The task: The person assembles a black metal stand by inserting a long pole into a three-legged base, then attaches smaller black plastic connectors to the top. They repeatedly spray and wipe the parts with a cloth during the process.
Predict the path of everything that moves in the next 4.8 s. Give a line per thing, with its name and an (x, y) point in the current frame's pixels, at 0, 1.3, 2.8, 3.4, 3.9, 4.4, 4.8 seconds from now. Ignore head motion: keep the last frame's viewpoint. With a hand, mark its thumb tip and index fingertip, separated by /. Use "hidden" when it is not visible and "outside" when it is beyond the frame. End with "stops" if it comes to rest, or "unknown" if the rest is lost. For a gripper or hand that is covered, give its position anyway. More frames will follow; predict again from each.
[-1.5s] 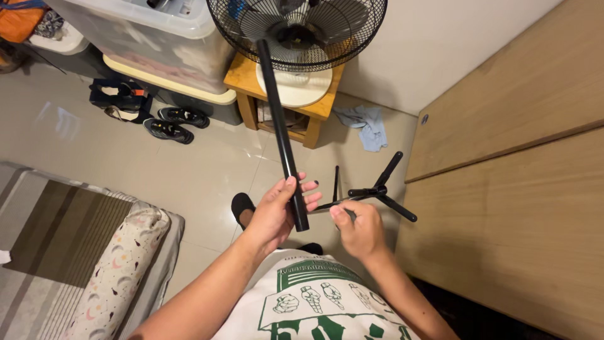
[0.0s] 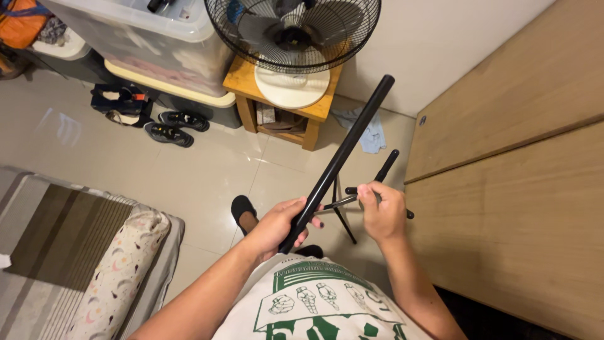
black metal pole: (337, 163) (351, 182) (336, 115) (354, 126) (359, 136) (346, 129) (334, 122)
small clear spray bottle: (375, 196) (418, 177) (375, 203) (388, 193) (411, 162) (396, 135) (401, 100)
left hand: (303, 197)/(321, 209) (306, 206)/(324, 221) (338, 167)/(344, 164) (336, 173)/(350, 166) (333, 181)/(344, 171) (317, 170)/(327, 163) (302, 158)/(313, 152)
right hand: (361, 186)/(361, 195) (430, 159)/(412, 177) (364, 194)/(365, 206) (372, 180)/(377, 188) (398, 143)/(397, 156) (394, 114)/(389, 129) (404, 75)/(397, 99)

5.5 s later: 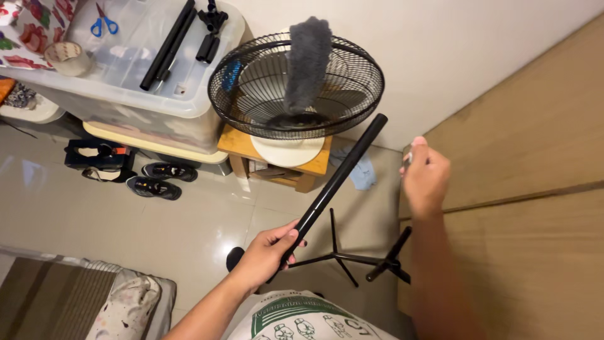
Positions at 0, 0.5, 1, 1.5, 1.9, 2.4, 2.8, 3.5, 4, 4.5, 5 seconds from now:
black metal pole: (325, 196) (305, 187) (261, 208) (257, 194) (258, 194) (270, 199) (287, 206) (411, 272) (438, 304) (470, 329) outside
small clear spray bottle: (409, 158) (378, 167) (351, 176) hidden hidden hidden hidden (373, 231) stops
dark gray cloth: (308, 62) (308, 62) (308, 62) (308, 62) (308, 62) (333, 52) (527, 92) outside outside outside outside
left hand: (295, 232)/(304, 221) (269, 220)/(280, 213) (233, 225)/(244, 224) (229, 210)/(240, 212) (231, 207)/(241, 208) (242, 216)/(255, 214) (265, 236)/(277, 237) (395, 335)/(405, 314) outside outside outside
right hand: (419, 138)/(405, 161) (362, 154)/(362, 171) (339, 162)/(338, 168) (330, 160)/(330, 165) (369, 145)/(374, 143) (348, 61)/(354, 63) outside/(593, 106) outside/(396, 336) outside outside outside/(491, 323)

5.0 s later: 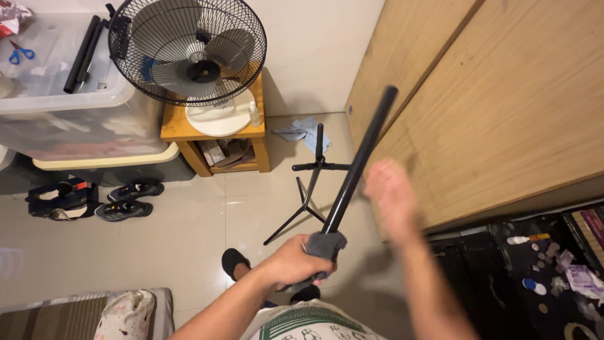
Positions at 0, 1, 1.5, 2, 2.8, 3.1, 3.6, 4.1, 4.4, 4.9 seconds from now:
black metal pole: (347, 191) (343, 223) (324, 235) (300, 247) (296, 251) (295, 251) (307, 215) (302, 224) (307, 219) (292, 218)
dark gray cloth: (322, 249) (301, 261) (313, 251) (325, 240) (342, 236) (337, 224) (278, 157) (261, 157) (269, 161) (253, 157)
left hand: (334, 268)/(332, 263) (302, 275)/(298, 268) (313, 262)/(300, 260) (323, 252)/(313, 255) (346, 242)/(334, 235) (335, 233)/(330, 223) (290, 151)/(295, 153) (259, 135)/(275, 149) (261, 145)/(288, 161) (244, 135)/(263, 150)
right hand: (395, 177)/(383, 166) (394, 144)/(396, 171) (363, 161)/(363, 187) (329, 179)/(321, 197) (331, 185)/(312, 167) (347, 178)/(327, 158) (301, 228)/(311, 232) (302, 232)/(309, 253) (304, 231)/(314, 242) (301, 233)/(304, 242)

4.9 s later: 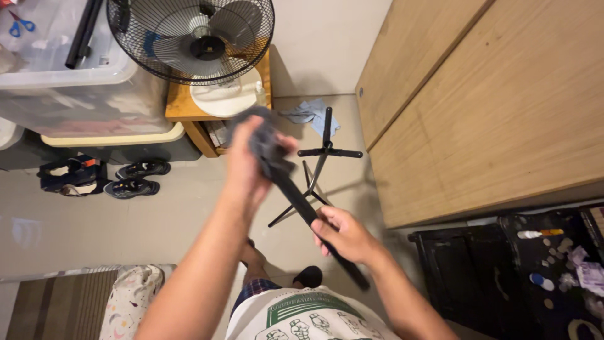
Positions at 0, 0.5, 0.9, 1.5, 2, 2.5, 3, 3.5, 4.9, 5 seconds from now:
black metal pole: (303, 206) (279, 199) (282, 196) (291, 165) (326, 173) (394, 190) (364, 165) (342, 87) (441, 124) (440, 133)
dark gray cloth: (263, 142) (215, 127) (230, 118) (298, 165) (313, 201) (340, 232) (277, 216) (175, 161) (194, 97) (194, 97)
black three-legged stand base: (318, 170) (318, 170) (318, 170) (318, 170) (318, 170) (318, 170) (318, 170) (318, 170) (326, 169) (335, 176)
left hand: (254, 118)/(274, 135) (181, 103)/(217, 117) (205, 102)/(242, 109) (309, 158)/(319, 166) (323, 208)/(315, 213) (346, 246)/(336, 245) (296, 232)/(290, 239) (187, 157)/(194, 173) (323, 159)/(318, 143) (339, 173)/(328, 157)
right hand: (312, 221)/(314, 230) (328, 248)/(332, 258) (331, 245)/(325, 263) (322, 220)/(318, 237) (343, 195)/(343, 175) (435, 139)/(424, 171) (421, 116)/(406, 148) (355, 71)/(343, 81) (453, 107)/(437, 130) (441, 117)/(432, 134)

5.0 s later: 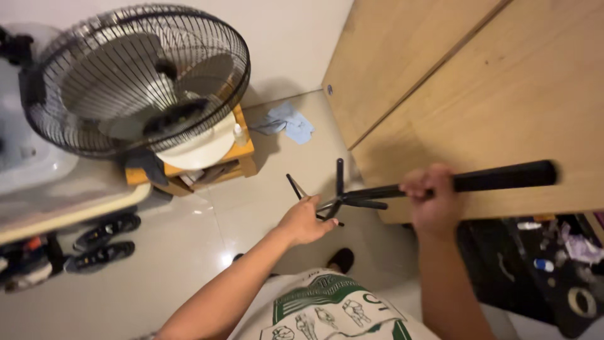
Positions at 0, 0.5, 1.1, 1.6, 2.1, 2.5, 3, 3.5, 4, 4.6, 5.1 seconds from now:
black metal pole: (444, 185) (413, 168) (364, 163) (368, 171) (377, 176) (374, 176) (374, 174) (374, 175) (371, 176) (430, 135) (450, 118)
black three-legged stand base: (323, 209) (315, 202) (315, 201) (313, 201) (313, 199) (313, 200) (314, 198) (315, 197) (315, 198) (316, 198) (288, 218)
left hand: (333, 223)/(315, 200) (325, 210)/(319, 202) (320, 210)/(318, 207) (319, 211)/(317, 204) (317, 210)/(316, 202) (317, 210)/(316, 202) (318, 211)/(314, 201) (319, 209)/(316, 202) (318, 208)/(315, 204) (311, 194)/(306, 176) (355, 198)/(351, 189)
right hand: (442, 167)/(434, 184) (398, 158)/(399, 172) (346, 160)/(353, 170) (346, 176)/(359, 184) (370, 156)/(378, 149) (367, 154)/(382, 166) (373, 163)/(379, 162) (382, 140)/(385, 147) (381, 165)/(390, 166) (492, 92)/(491, 110) outside/(583, 57)

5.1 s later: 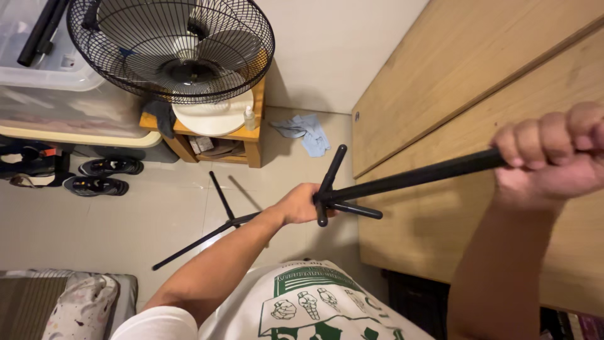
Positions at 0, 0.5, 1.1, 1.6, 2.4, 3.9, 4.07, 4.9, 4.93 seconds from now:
black metal pole: (444, 170) (409, 162) (403, 203) (418, 229) (415, 241) (428, 198) (436, 190) (465, 134) (469, 130)
black three-legged stand base: (269, 212) (227, 214) (142, 240) (120, 258) (119, 245) (174, 225) (209, 220) (293, 197) (297, 196)
left hand: (335, 215)/(335, 206) (297, 199)/(294, 198) (270, 227)/(267, 227) (261, 252)/(262, 253) (262, 250)/(264, 250) (239, 225)/(229, 219) (243, 224)/(243, 210) (306, 202)/(300, 180) (308, 201)/(301, 177)
right hand: outside/(577, 152) (459, 134)/(499, 112) (343, 224)/(359, 205) (344, 249)/(370, 231) (337, 244)/(370, 248) (359, 217)/(382, 208) (362, 212)/(390, 197) (368, 175)/(377, 173) (369, 172)/(376, 173)

